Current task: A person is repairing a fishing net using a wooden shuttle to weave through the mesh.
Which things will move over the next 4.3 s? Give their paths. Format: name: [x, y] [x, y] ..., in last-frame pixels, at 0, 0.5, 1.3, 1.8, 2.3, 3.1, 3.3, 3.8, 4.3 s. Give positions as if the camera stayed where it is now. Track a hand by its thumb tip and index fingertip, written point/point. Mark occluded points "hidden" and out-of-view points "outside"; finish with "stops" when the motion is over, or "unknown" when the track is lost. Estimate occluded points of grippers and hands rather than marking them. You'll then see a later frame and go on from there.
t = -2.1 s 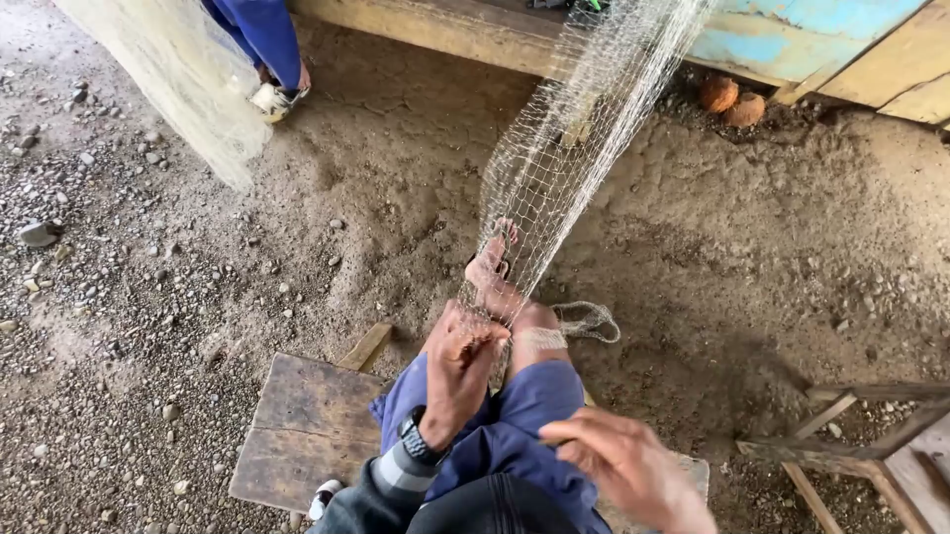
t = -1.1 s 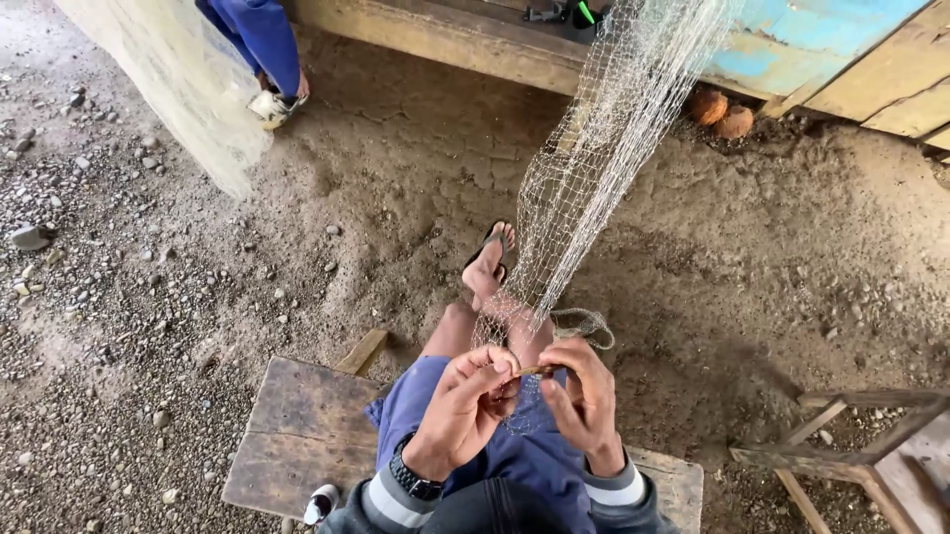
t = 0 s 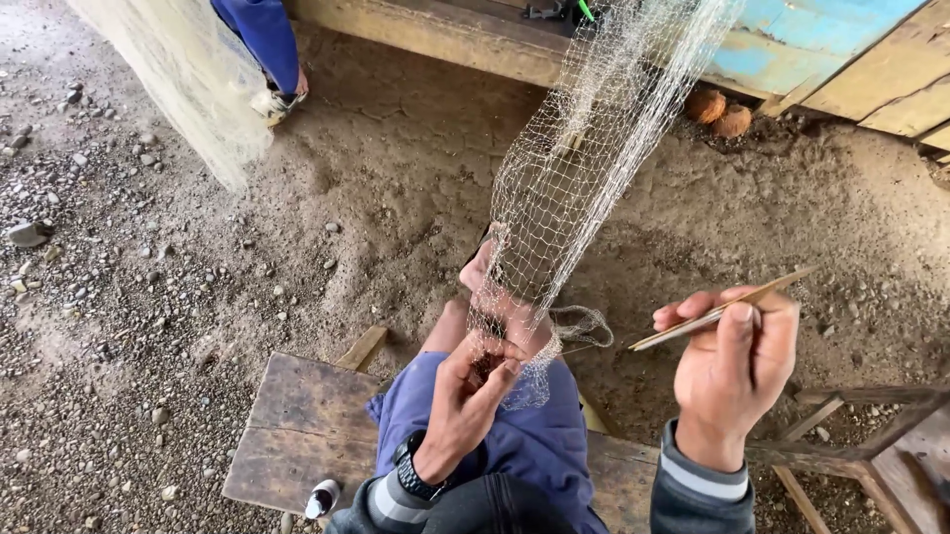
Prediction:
white mesh fishing net: [586, 171] [588, 159] [581, 140] [573, 149] [557, 152] [560, 161] [564, 160] [565, 159] [577, 161]
wooden netting shuttle: [720, 310] [764, 239] [706, 257] [728, 299] [639, 437] [502, 349] [506, 352] [503, 415] [627, 448]
left hand: [515, 360]/[522, 362] [529, 344]/[528, 335] [534, 325]/[526, 323] [508, 335]/[507, 343] [475, 356]/[473, 352] [475, 344]/[478, 348] [484, 342]/[482, 355] [494, 352]/[501, 351] [500, 354]/[503, 346]
right hand: [745, 308]/[730, 302] [792, 226]/[777, 226] [728, 246]/[710, 249] [752, 291]/[749, 289] [647, 433]/[627, 430] [522, 363]/[518, 356] [526, 359]/[521, 352] [490, 427]/[521, 420] [656, 442]/[641, 444]

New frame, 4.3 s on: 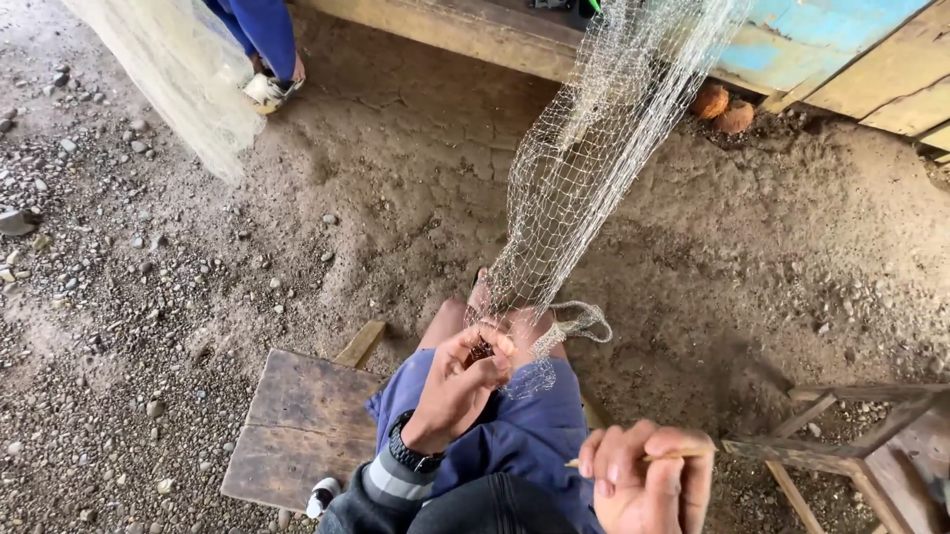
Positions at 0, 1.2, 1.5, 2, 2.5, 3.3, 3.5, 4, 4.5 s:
white mesh fishing net: [588, 163] [603, 158] [595, 150] [528, 142] [550, 147] [562, 148] [572, 150] [544, 146] [548, 150]
wooden netting shuttle: [638, 460] [727, 475] [715, 460] [563, 320] [516, 325] [695, 398] [643, 365] [586, 353] [591, 368]
left hand: [505, 359]/[509, 351] [528, 355]/[531, 354] [531, 354]/[530, 357] [455, 321]/[461, 316] [467, 333]/[473, 328] [481, 330]/[491, 329] [498, 338]/[503, 329] [477, 329]/[476, 325] [480, 328]/[480, 329]
right hand: [668, 454]/[652, 456] [772, 486]/[749, 497] [741, 450]/[725, 449] [575, 328]/[561, 326] [519, 320]/[505, 314] [733, 401]/[719, 392] [651, 387]/[648, 368] [590, 366]/[587, 354] [605, 414]/[584, 421]

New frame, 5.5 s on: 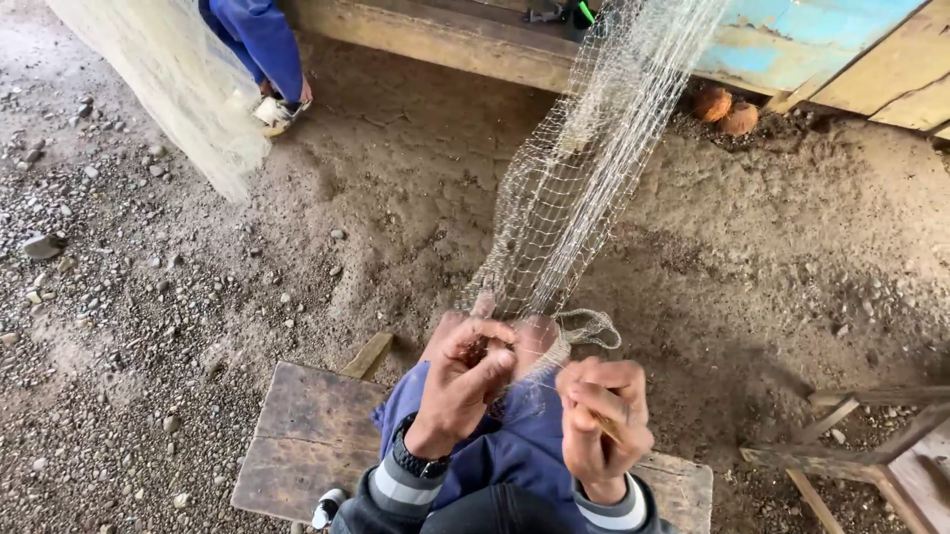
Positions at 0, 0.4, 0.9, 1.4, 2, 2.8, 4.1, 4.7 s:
white mesh fishing net: [585, 163] [513, 153] [538, 164] [532, 168] [541, 168] [563, 165] [563, 168] [576, 164]
wooden netting shuttle: [601, 420] [694, 443] hidden hidden hidden hidden [626, 290] [534, 336]
left hand: [509, 353]/[513, 343] [445, 316]/[464, 325] [463, 314]/[468, 344] [466, 325]/[477, 350] [482, 337]/[466, 324] [469, 321]/[504, 337] [497, 343]/[501, 344] [503, 350]/[504, 351]
right hand: [584, 417]/[571, 391] [690, 437]/[662, 435] [534, 468]/[519, 443] [510, 474]/[502, 450] [506, 454]/[493, 431] [518, 452]/[499, 427] [632, 294]/[622, 275] [538, 336]/[549, 327]

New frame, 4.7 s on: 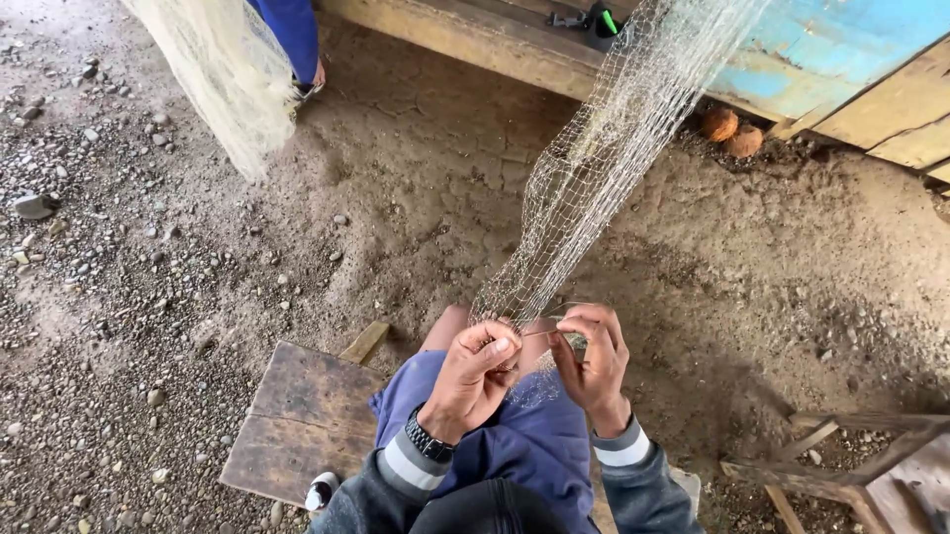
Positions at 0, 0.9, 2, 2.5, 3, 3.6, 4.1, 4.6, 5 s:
white mesh fishing net: [601, 163] [600, 174] [614, 166] [622, 133] [672, 156] [626, 145] [618, 170] [615, 176] [619, 180]
wooden netting shuttle: [546, 331] [764, 485] [596, 344] [589, 318] [624, 357] [577, 301] [620, 336] [626, 330] [634, 331]
left hand: [514, 342]/[514, 343] [528, 345]/[526, 334] [530, 326]/[551, 319] [496, 265]/[519, 265] [556, 295]/[557, 297] [515, 336]/[510, 341] [500, 299]/[498, 306] [493, 297]/[492, 309] [485, 295]/[487, 313]
right hand: [550, 331]/[561, 323] [774, 494]/[758, 458] [604, 359]/[595, 333] [555, 323]/[548, 325] [593, 349]/[586, 352] [548, 317]/[537, 288] [587, 330]/[579, 337] [603, 324]/[592, 335] [605, 328]/[595, 339]

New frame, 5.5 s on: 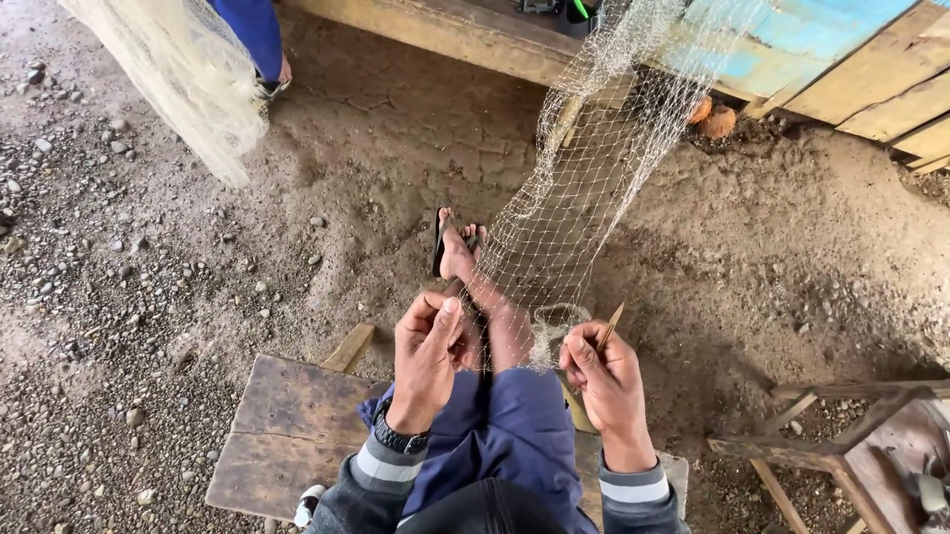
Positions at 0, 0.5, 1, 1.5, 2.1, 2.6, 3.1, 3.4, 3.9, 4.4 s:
white mesh fishing net: [591, 175] [570, 176] [552, 178] [598, 193] [628, 198] [668, 201] [671, 180] [620, 168] [576, 150] [564, 143]
wooden netting shuttle: [604, 335] [574, 327] [546, 335] [618, 354] [616, 369] [619, 374] [599, 388] [567, 383] [530, 387] [522, 383]
left hand: [452, 302]/[457, 319] [432, 314]/[436, 328] [416, 340]/[426, 349] [457, 330]/[461, 347] [478, 327]/[483, 348] [476, 324]/[494, 346] [581, 289]/[609, 296] [528, 265]/[547, 277] [520, 267]/[539, 277] [484, 265]/[506, 276]
right hand: [575, 335]/[568, 343] [545, 332]/[539, 340] [522, 337]/[518, 343] [587, 364]/[580, 360] [579, 377]/[565, 377] [581, 383]/[566, 382] [568, 380]/[562, 376] [547, 372]/[546, 364] [519, 384]/[517, 371] [513, 378]/[508, 367]

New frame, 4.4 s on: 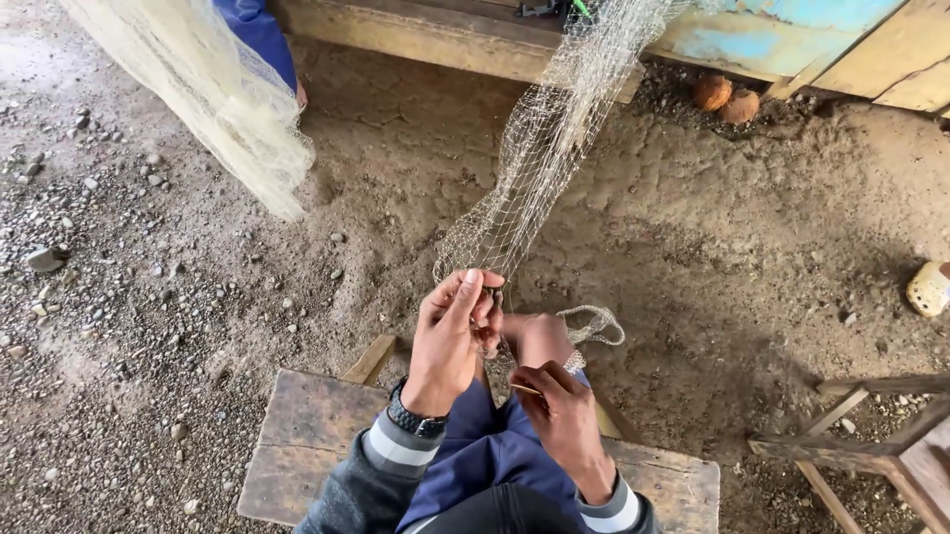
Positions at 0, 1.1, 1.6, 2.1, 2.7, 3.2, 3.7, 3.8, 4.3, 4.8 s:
white mesh fishing net: [546, 148] [540, 162] [577, 163] [584, 166] [593, 165] [571, 163] [589, 158] [570, 152] [579, 142] [573, 139]
wooden netting shuttle: [528, 390] hidden [528, 350] [525, 358] [512, 391] [844, 352] [797, 358] [787, 360] [733, 367] [755, 382]
left hand: [476, 276]/[499, 285] [461, 308]/[483, 326] [484, 327]/[506, 343] [493, 330]/[504, 347] [517, 354]/[522, 353] [501, 341]/[504, 341] [516, 361]/[509, 349] [495, 326]/[498, 323] [515, 332]/[517, 320] [485, 328]/[489, 324]
right hand: [520, 385]/[513, 375] [649, 422]/[636, 342] [551, 347]/[550, 333] [544, 353]/[544, 342] [533, 396]/[526, 354] [948, 336]/[913, 336] [902, 330]/[884, 350] [740, 372]/[708, 379] [841, 356]/[745, 400] [756, 398]/[696, 401]

